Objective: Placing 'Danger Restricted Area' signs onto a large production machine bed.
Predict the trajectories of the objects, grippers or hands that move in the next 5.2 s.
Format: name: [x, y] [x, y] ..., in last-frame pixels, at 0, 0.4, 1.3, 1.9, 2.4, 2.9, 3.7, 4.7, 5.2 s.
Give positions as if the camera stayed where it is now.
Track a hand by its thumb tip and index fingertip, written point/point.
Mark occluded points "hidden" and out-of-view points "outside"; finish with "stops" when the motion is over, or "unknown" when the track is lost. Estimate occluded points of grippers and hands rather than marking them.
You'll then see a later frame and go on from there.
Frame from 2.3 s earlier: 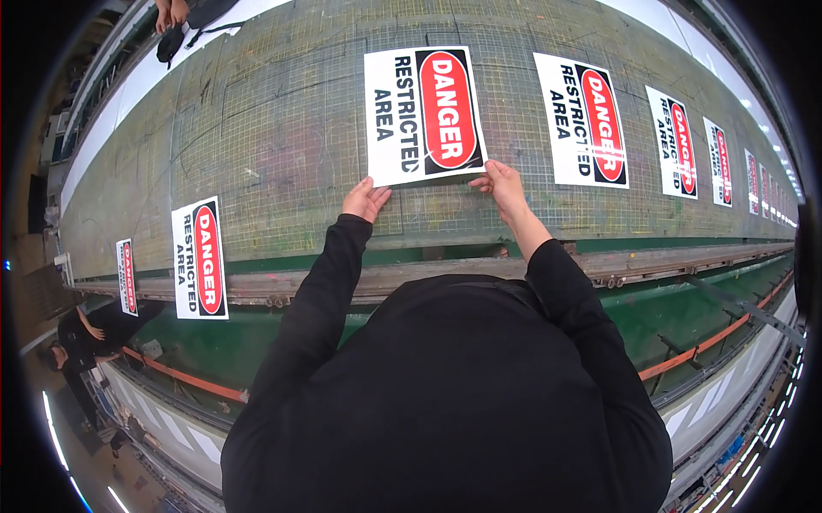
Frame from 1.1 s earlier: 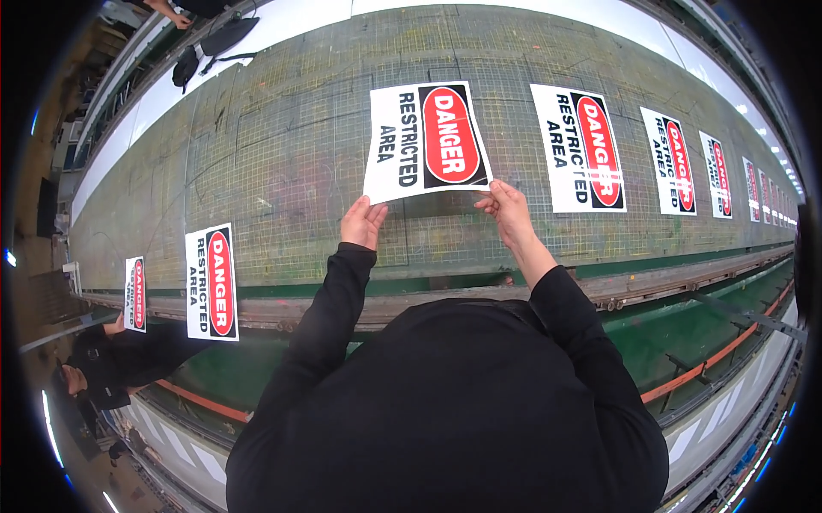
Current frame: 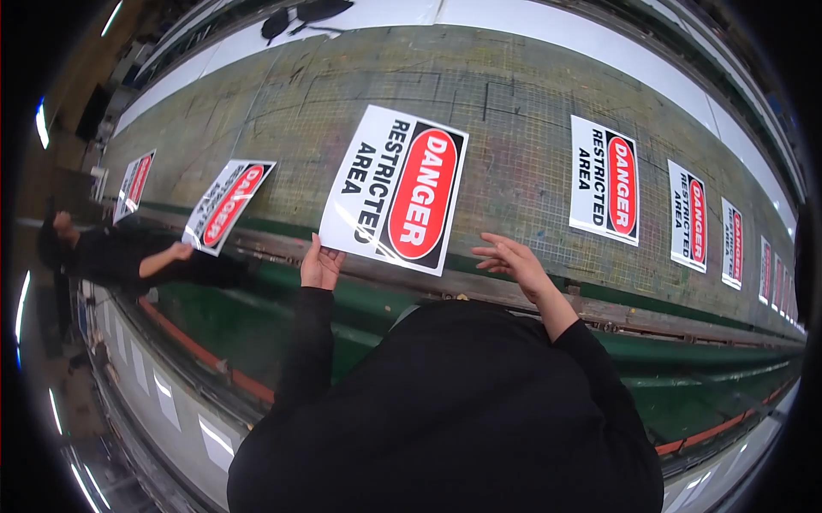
Danger Restricted Area sign: [396, 189] [375, 236] [393, 247] stops
left hand: [314, 235]/[330, 232] [304, 290]/[310, 295] [559, 195]/[544, 212] [564, 204]/[547, 218] [563, 220]/[542, 224] [557, 217]/[544, 223] [552, 208]/[540, 213] [555, 218]/[556, 220] [554, 217]/[558, 219]
right hand: [501, 244]/[486, 238] [608, 314]/[600, 301] [668, 298]/[662, 293] [651, 250]/[644, 245] [655, 256]/[647, 251] [652, 252]/[644, 247] [650, 245]/[641, 242] [601, 244]/[589, 241] [608, 246]/[594, 239]

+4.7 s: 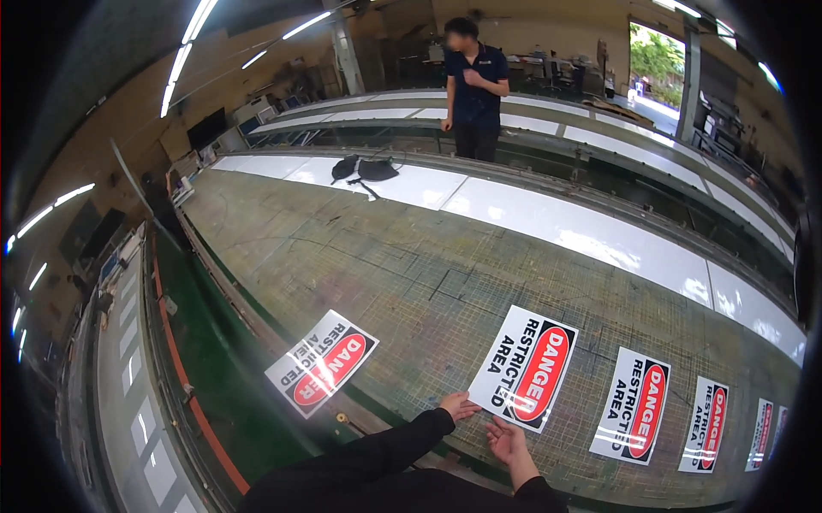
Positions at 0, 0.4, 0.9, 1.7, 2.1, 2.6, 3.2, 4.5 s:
left hand: [469, 395]/[474, 398] [467, 394]/[474, 396] [466, 393]/[473, 396] [466, 393]/[472, 396] [466, 394]/[474, 398] [466, 394]/[474, 396] [467, 390]/[473, 391] [441, 389]/[452, 390]
right hand: [503, 426]/[494, 421] [512, 429]/[502, 421] [518, 428]/[506, 422] [545, 432]/[535, 431] [546, 429]/[537, 430] [550, 423]/[542, 428] [555, 418]/[548, 424] [549, 420]/[539, 426]

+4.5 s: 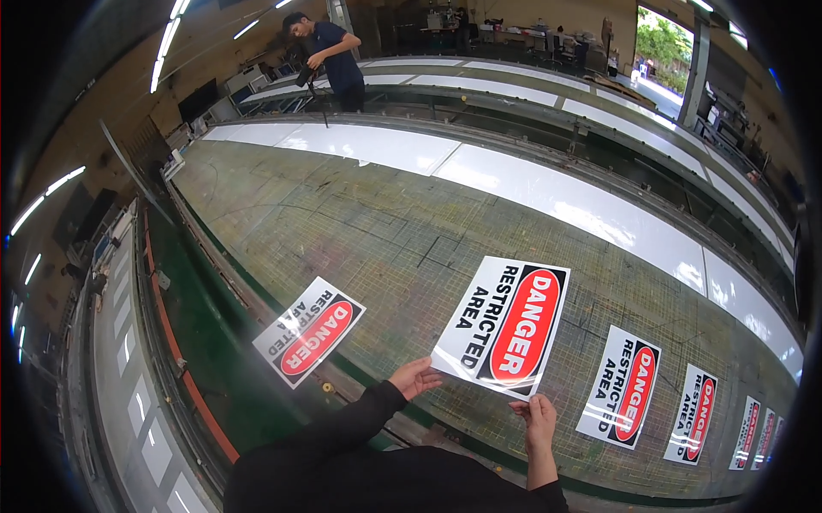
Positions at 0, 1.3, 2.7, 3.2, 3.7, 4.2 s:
Danger Restricted Area sign: [505, 324] [398, 403] stops
left hand: [428, 359]/[439, 361] [462, 391]/[461, 384] [584, 401]/[575, 412] [583, 412]/[559, 417] [577, 407]/[551, 413] [576, 402]/[550, 412]
right hand: [536, 397]/[526, 402] [635, 482]/[625, 484] [638, 426]/[632, 425] [651, 433]/[648, 428] stops

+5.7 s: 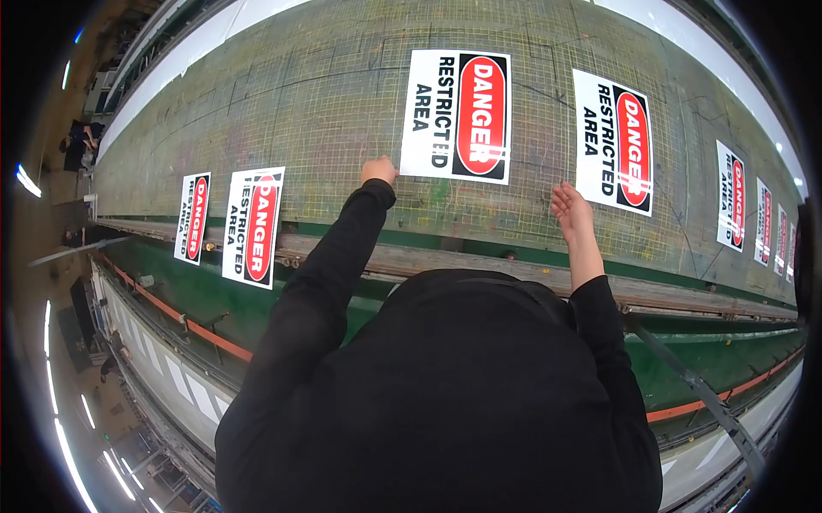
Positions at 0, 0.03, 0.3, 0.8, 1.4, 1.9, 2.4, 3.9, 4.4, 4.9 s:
left hand: [385, 158]/[390, 166] [386, 158]/[390, 166] [387, 163]/[387, 172] [397, 163]/[390, 171] [404, 165]/[404, 166] [402, 166]/[402, 165] [400, 164]/[400, 165] [399, 165]/[405, 163] [396, 161]/[404, 160] [389, 154]/[396, 153]
right hand: [567, 188]/[563, 182] [567, 188]/[563, 183] [563, 188]/[559, 182] [564, 186]/[559, 181] [453, 192]/[443, 193] [467, 188]/[455, 181] [519, 186]/[509, 185] [513, 175]/[506, 183] [516, 169]/[509, 177] [517, 161]/[510, 170]

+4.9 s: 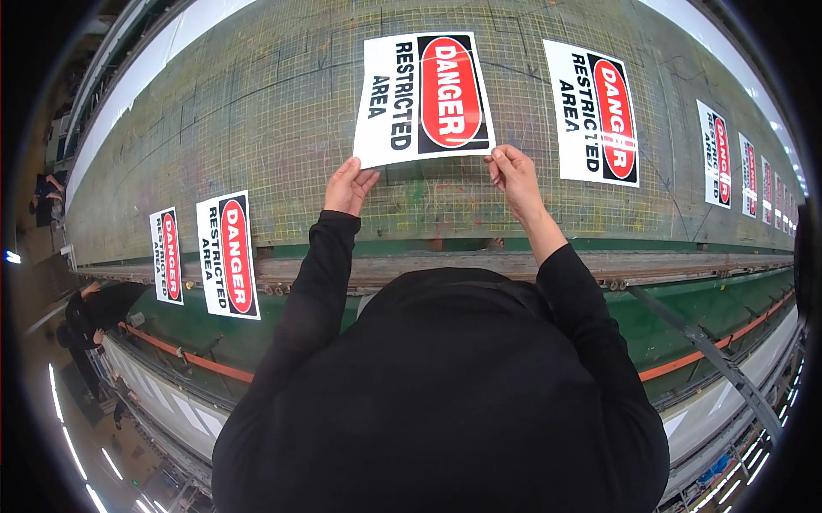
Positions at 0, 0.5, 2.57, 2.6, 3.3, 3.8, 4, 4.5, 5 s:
Danger Restricted Area sign: [423, 97] [419, 93] [408, 256] stops
left hand: [356, 161]/[363, 158] [348, 155]/[358, 150] [541, 149]/[533, 162] [543, 149]/[533, 162] [538, 142]/[526, 163] [542, 161]/[534, 162] [547, 159]/[541, 161] [551, 163]/[544, 162] [551, 162]/[548, 159]
right hand: [497, 152]/[489, 162] [495, 143]/[485, 154] [642, 202]/[639, 199] [643, 201]/[640, 198] [651, 193]/[648, 190] [642, 192]/[637, 189] [625, 203]/[616, 200] [603, 195]/[586, 186] [616, 194]/[603, 182]

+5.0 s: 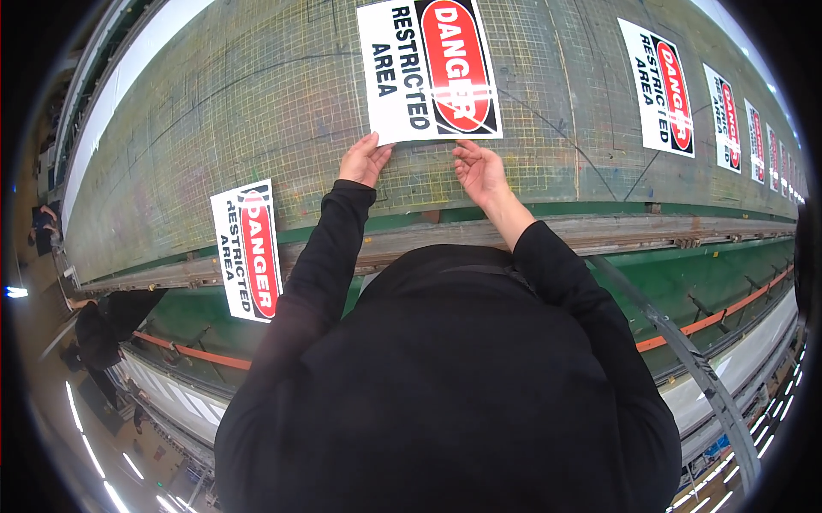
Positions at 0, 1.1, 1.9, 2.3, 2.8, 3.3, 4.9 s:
Danger Restricted Area sign: [430, 68] [428, 68] [429, 64] [427, 63] [426, 63] [425, 59] [377, 216]
left hand: [374, 136]/[380, 133] [370, 134]/[382, 129] [365, 133]/[375, 128] [362, 133]/[372, 127] [360, 133]/[371, 128] [352, 126]/[363, 119] [300, 279]/[293, 279]
right hand: [473, 153]/[461, 142] [507, 124]/[497, 137] [510, 111]/[498, 127] [508, 105]/[496, 123] [506, 104]/[496, 121] [512, 108]/[501, 125] [644, 224]/[634, 226]

